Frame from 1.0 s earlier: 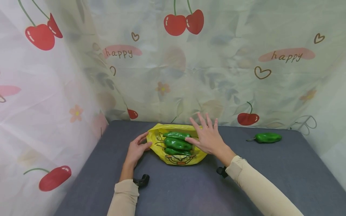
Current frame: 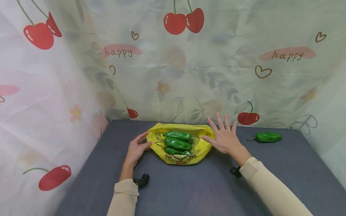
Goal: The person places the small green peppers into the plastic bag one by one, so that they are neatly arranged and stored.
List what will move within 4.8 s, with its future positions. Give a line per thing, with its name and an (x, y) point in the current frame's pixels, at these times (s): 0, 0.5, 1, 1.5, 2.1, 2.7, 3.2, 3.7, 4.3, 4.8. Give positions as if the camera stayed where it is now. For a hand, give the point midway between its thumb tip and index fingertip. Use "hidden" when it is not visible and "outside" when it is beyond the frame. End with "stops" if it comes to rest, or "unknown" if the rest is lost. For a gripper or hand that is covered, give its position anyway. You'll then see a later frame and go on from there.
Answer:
small green pepper: (268, 137) (268, 137) (268, 137) (268, 137) (268, 137) (268, 137) (268, 137) (266, 138) (262, 138) (259, 138)

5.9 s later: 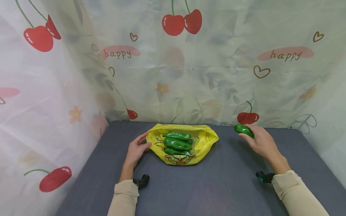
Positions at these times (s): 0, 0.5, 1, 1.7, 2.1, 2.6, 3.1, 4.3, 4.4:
small green pepper: (246, 131) (239, 127) (232, 125) (216, 125) (206, 128) (194, 132) (183, 140) (177, 153) (177, 153)
right hand: (239, 130) (234, 127) (226, 124) (213, 124) (203, 128) (192, 132) (181, 138) (175, 143) (175, 143)

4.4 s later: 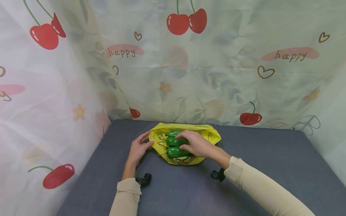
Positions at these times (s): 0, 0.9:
right hand: (178, 142) (190, 136)

